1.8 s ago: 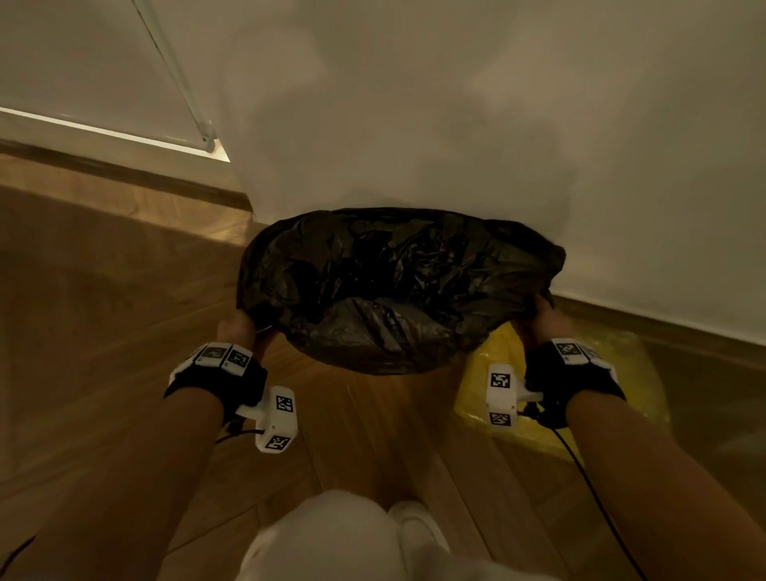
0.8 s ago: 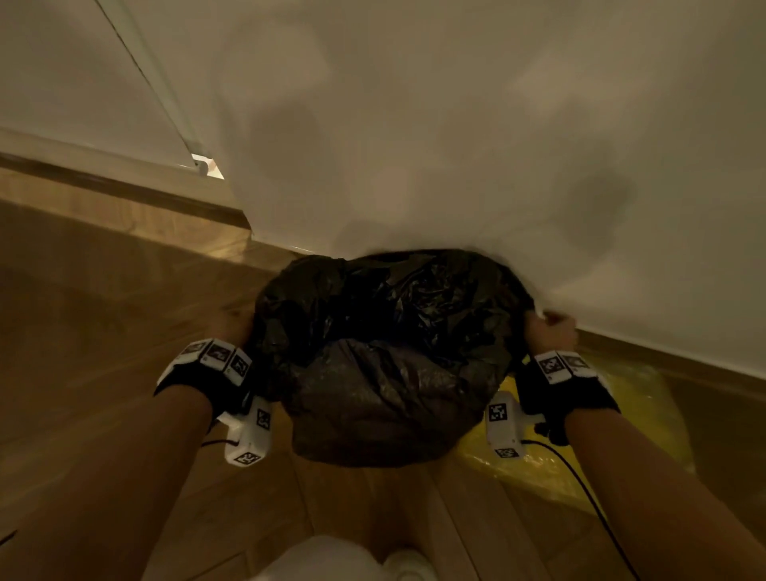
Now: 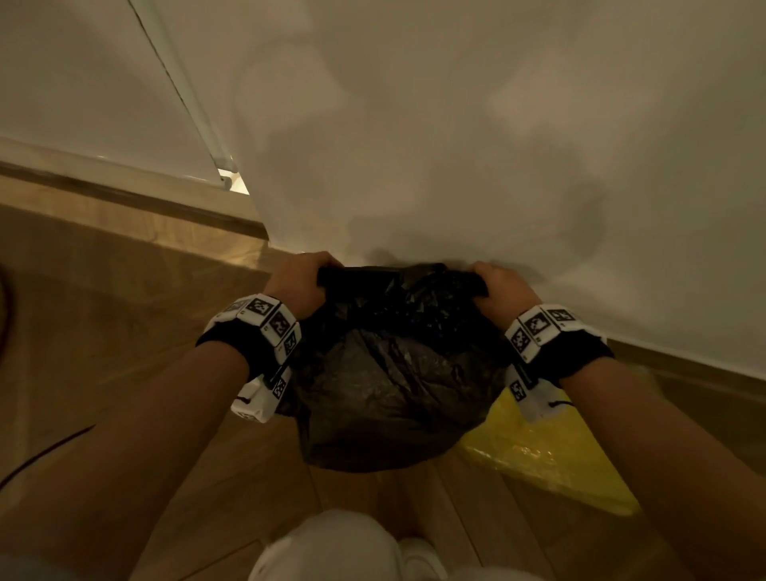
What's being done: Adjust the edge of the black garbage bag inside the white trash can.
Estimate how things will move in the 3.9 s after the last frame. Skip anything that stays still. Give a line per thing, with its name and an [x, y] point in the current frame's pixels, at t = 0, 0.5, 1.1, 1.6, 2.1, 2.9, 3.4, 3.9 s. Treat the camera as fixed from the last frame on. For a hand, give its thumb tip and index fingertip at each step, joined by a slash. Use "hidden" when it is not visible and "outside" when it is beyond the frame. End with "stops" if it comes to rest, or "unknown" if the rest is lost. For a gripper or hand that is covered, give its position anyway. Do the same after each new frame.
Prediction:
left hand: [324, 285]/[341, 266] [383, 313]/[385, 275] [348, 383]/[360, 371] [357, 362]/[360, 353] [341, 355]/[342, 351] [344, 327]/[336, 324] [379, 353]/[359, 334] [333, 315]/[336, 306]
right hand: [472, 293]/[466, 277] [425, 329]/[420, 294] [402, 354]/[433, 339] [406, 357]/[409, 343] [426, 357]/[428, 338] [417, 332]/[430, 317] unknown

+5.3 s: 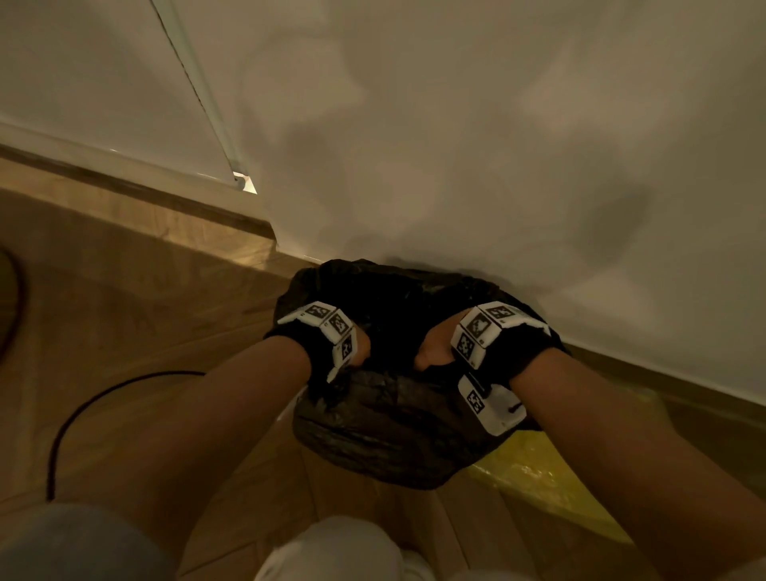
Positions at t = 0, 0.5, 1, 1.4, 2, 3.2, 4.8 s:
black garbage bag: hidden [404, 368] [405, 375] [396, 370] [396, 369] [394, 366] [395, 343]

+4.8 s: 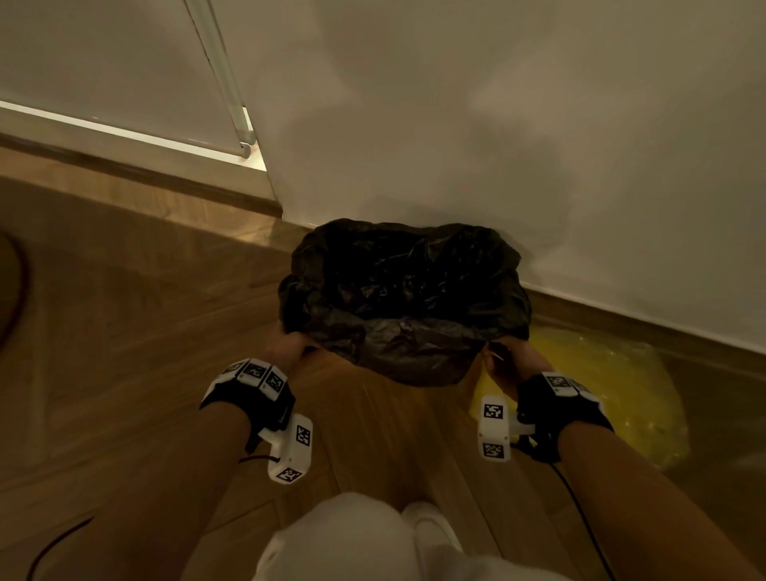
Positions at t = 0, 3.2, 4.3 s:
left hand: [316, 340]/[308, 323] [304, 292]/[307, 295] [363, 337]/[329, 284]
right hand: [490, 342]/[490, 338] [515, 288]/[492, 300] [477, 302]/[474, 302]

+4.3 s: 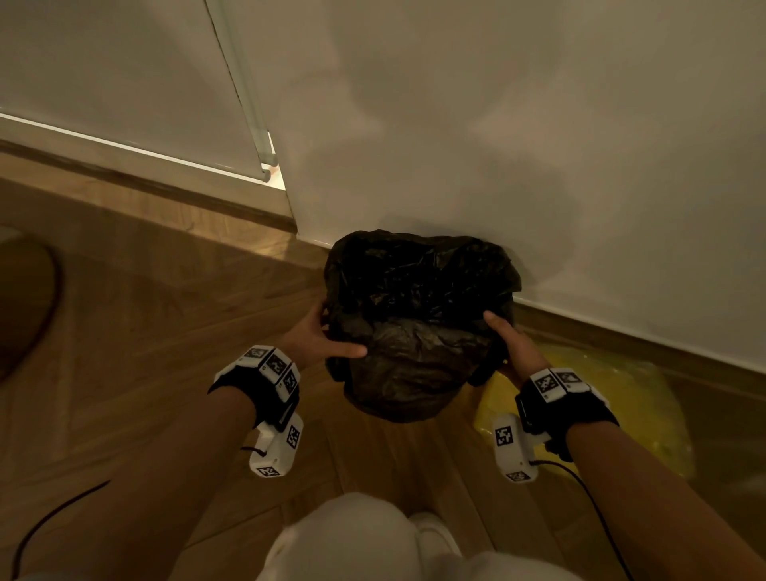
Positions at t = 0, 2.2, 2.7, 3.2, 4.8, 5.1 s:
black garbage bag: [419, 319] [416, 304] [418, 316] [415, 299] [424, 300] [423, 297]
left hand: [372, 344]/[341, 296] [335, 307]/[321, 315] [337, 336]/[343, 348] [324, 324]/[306, 307] [336, 323]/[342, 322] [342, 324]/[343, 327]
right hand: [481, 316]/[479, 316] [490, 366]/[498, 366] [494, 351]/[483, 358] [501, 340]/[497, 344] [499, 340]/[495, 339] [493, 348]/[489, 348]

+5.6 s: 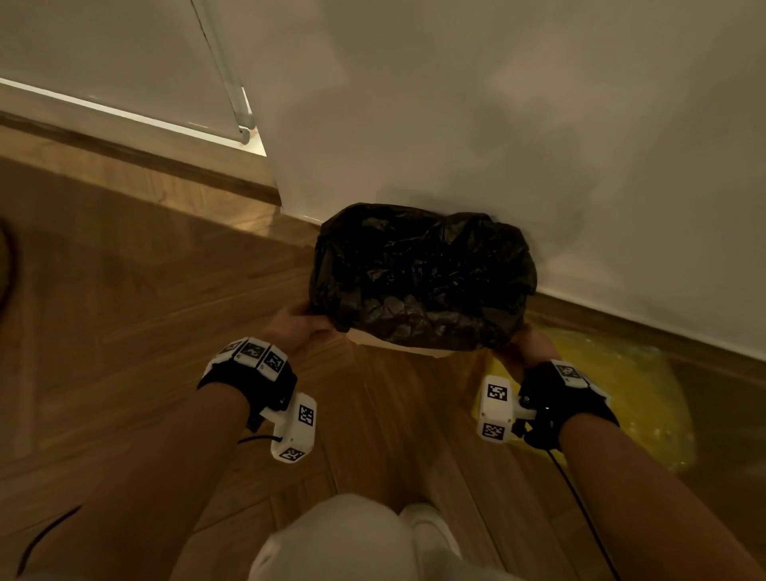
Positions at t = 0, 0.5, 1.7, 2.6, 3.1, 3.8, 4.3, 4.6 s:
black garbage bag: [423, 278] [421, 275] [428, 268] [276, 213] [164, 179] [37, 173] [45, 188] [50, 191]
white trash can: [419, 298] [419, 298] [424, 291] [283, 237] [176, 203] [51, 200] [58, 211] [63, 213]
left hand: [338, 326]/[339, 307] [327, 310]/[325, 305] [350, 269]/[344, 260] [162, 237]/[149, 229] [37, 197]/[33, 198] outside outside outside
right hand: [500, 343]/[498, 324] [500, 347]/[492, 325] [487, 300]/[486, 298] [358, 231]/[358, 239] [247, 198]/[249, 213] [117, 197]/[104, 203] [84, 200]/[141, 204] [89, 183]/[170, 184]

